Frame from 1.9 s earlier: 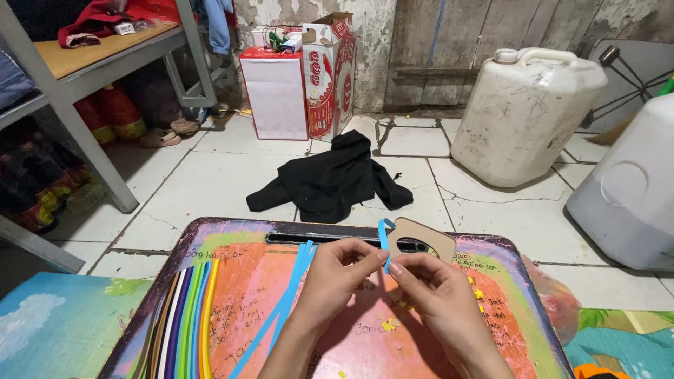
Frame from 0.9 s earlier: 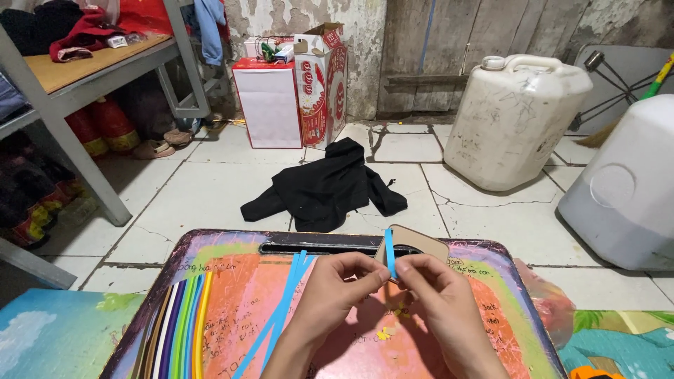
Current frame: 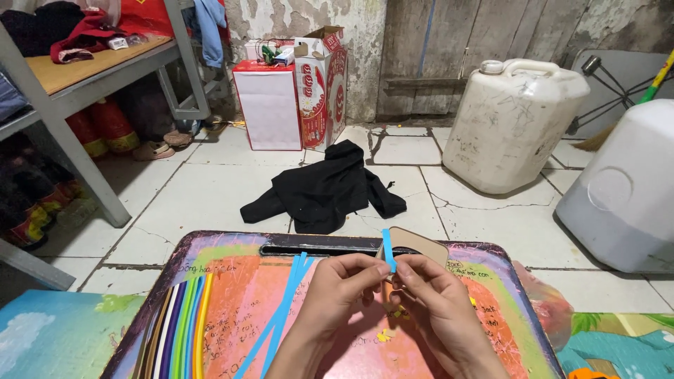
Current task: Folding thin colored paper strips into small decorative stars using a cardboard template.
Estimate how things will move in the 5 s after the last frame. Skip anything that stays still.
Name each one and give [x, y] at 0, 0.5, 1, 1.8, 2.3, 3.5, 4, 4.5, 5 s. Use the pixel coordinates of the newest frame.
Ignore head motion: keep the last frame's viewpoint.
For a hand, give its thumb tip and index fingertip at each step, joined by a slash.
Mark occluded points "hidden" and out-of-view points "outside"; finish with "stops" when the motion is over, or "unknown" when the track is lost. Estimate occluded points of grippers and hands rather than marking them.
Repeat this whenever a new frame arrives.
blue paper strip being folded into a star: [389, 253] [384, 252] [388, 245] [390, 275] [368, 292] [414, 279] [418, 263] [419, 264] [417, 307]
left hand: [386, 272]/[390, 275] [387, 272]/[393, 274] [375, 254]/[377, 250] [384, 276]/[382, 285] [377, 273]/[374, 284] [387, 299]/[384, 298] [393, 300]/[387, 306] [387, 298]/[383, 306] [390, 275]/[391, 291]
right hand: [402, 269]/[390, 265] [404, 265]/[391, 266] [408, 259]/[400, 257] [409, 277]/[400, 263] [400, 288]/[392, 264] [398, 294]/[389, 281] [403, 284]/[396, 297] [408, 291]/[406, 293] [403, 321]/[399, 288]

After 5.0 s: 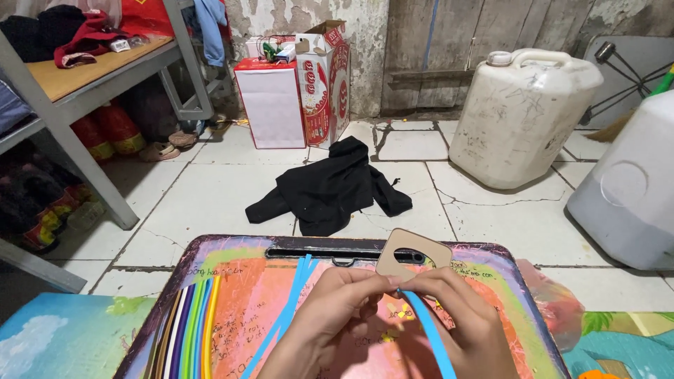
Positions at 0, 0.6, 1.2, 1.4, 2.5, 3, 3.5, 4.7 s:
blue paper strip being folded into a star: [419, 312] [411, 318] [427, 304] [434, 296] [417, 264] [409, 249] [420, 266] [419, 289]
left hand: [392, 279]/[393, 295] [391, 288]/[394, 296] [395, 293]/[396, 302] [401, 300]/[400, 307] [406, 307]/[401, 315] [393, 288]/[396, 301] [398, 303]/[403, 305] [388, 292]/[396, 305]
right hand: [405, 326]/[401, 292] [411, 319]/[402, 294] [416, 323]/[411, 292] [411, 317]/[408, 290] [420, 297]/[413, 300] [411, 306]/[405, 297] [418, 306]/[414, 302] [409, 312]/[406, 303]

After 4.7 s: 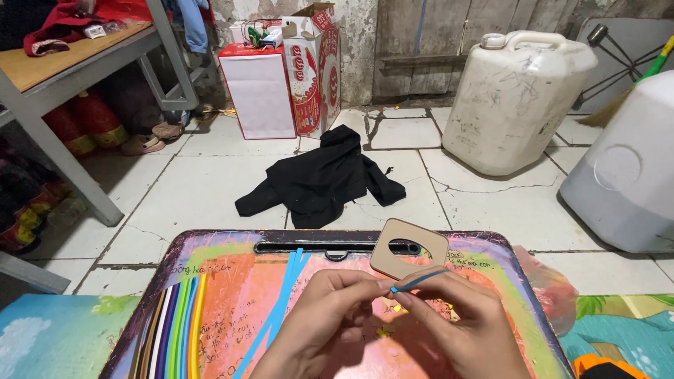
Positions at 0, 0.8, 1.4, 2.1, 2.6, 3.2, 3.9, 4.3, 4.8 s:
blue paper strip being folded into a star: [413, 281] [429, 281] [425, 247] [421, 243] [396, 266] [412, 248] [417, 273] [415, 321] [418, 280]
left hand: [381, 285]/[389, 298] [389, 290]/[391, 298] [409, 305]/[404, 306] [387, 280]/[394, 305] [387, 289]/[388, 301] [399, 303]/[394, 308] [386, 282]/[391, 303] [382, 284]/[388, 299] [393, 292]/[394, 300]
right hand: [403, 306]/[400, 296] [406, 305]/[408, 291] [417, 296]/[408, 294] [410, 294]/[402, 289] [404, 305]/[403, 291] [413, 295]/[403, 290] [408, 307]/[401, 294] [405, 324]/[399, 288] [409, 310]/[409, 296]

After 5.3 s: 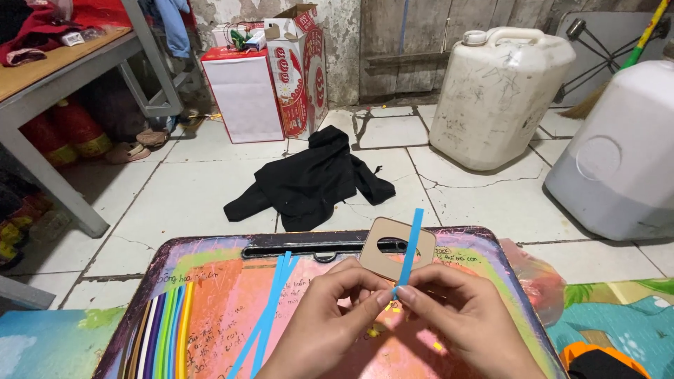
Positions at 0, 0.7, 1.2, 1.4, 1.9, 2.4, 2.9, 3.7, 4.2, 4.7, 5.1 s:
blue paper strip being folded into a star: [410, 255] [390, 269] [385, 253] [397, 252] [401, 248] [404, 253] [411, 260] [393, 322] [392, 321] [386, 291] [404, 262]
left hand: [386, 300]/[391, 305] [374, 279]/[379, 301] [371, 275]/[382, 305] [384, 297]/[388, 299] [385, 290]/[385, 296] [386, 294]/[386, 300] [381, 293]/[387, 299] [369, 282]/[372, 299] [371, 283]/[377, 299] [373, 289]/[377, 300] [381, 294]/[386, 296]
right hand: [405, 298]/[400, 294] [395, 301]/[388, 289] [398, 304]/[402, 281] [400, 298]/[395, 289] [407, 292]/[395, 287] [410, 290]/[399, 279] [404, 290]/[400, 286] [392, 315]/[383, 291] [393, 317]/[384, 293] [395, 314]/[388, 293] [403, 301]/[402, 278]

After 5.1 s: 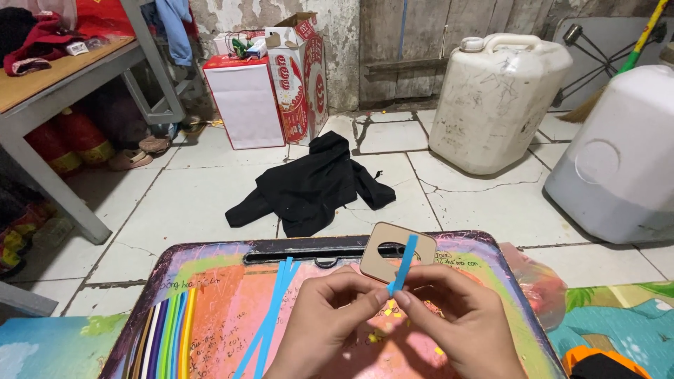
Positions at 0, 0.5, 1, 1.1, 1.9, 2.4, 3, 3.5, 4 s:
blue paper strip being folded into a star: [403, 267] [407, 270] [402, 265] [401, 267] [393, 273] [390, 275] [402, 277] [395, 292] [395, 295]
left hand: [381, 299]/[386, 302] [390, 303]/[391, 308] [389, 302]/[389, 307] [388, 302]/[388, 307] [374, 284]/[382, 306] [373, 286]/[381, 306] [387, 306]/[386, 309] [374, 291]/[375, 308] [375, 296]/[379, 311]
right hand: [403, 306]/[402, 283] [405, 296]/[400, 296] [402, 295]/[395, 298] [403, 296]/[395, 298] [400, 302]/[391, 294] [397, 307]/[387, 290] [403, 302]/[398, 298] [394, 312]/[388, 301] [397, 317]/[392, 304]

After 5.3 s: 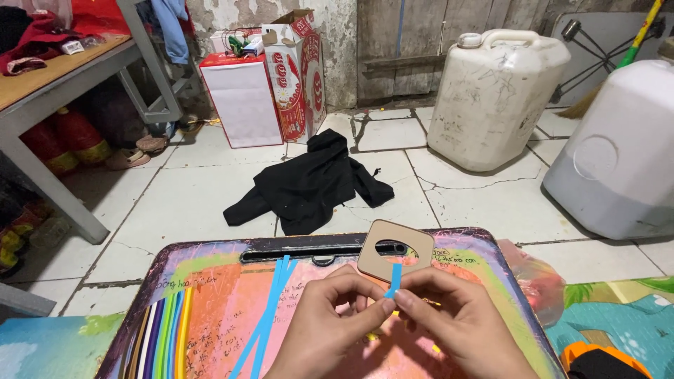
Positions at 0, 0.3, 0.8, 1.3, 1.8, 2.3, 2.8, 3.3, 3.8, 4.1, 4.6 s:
left hand: [389, 308]/[387, 312] [379, 290]/[383, 313] [376, 285]/[378, 309] [391, 307]/[388, 309] [382, 297]/[379, 302] [382, 301]/[388, 281] [384, 288]/[387, 294] stops
right hand: [401, 300]/[393, 295] [402, 294]/[395, 292] [392, 302]/[390, 295] [403, 302]/[398, 297] [405, 297]/[406, 293] [398, 292]/[396, 282] [411, 285]/[400, 282] [425, 269]/[401, 276] [408, 289]/[400, 279] [406, 292]/[398, 283] [406, 286]/[394, 279]

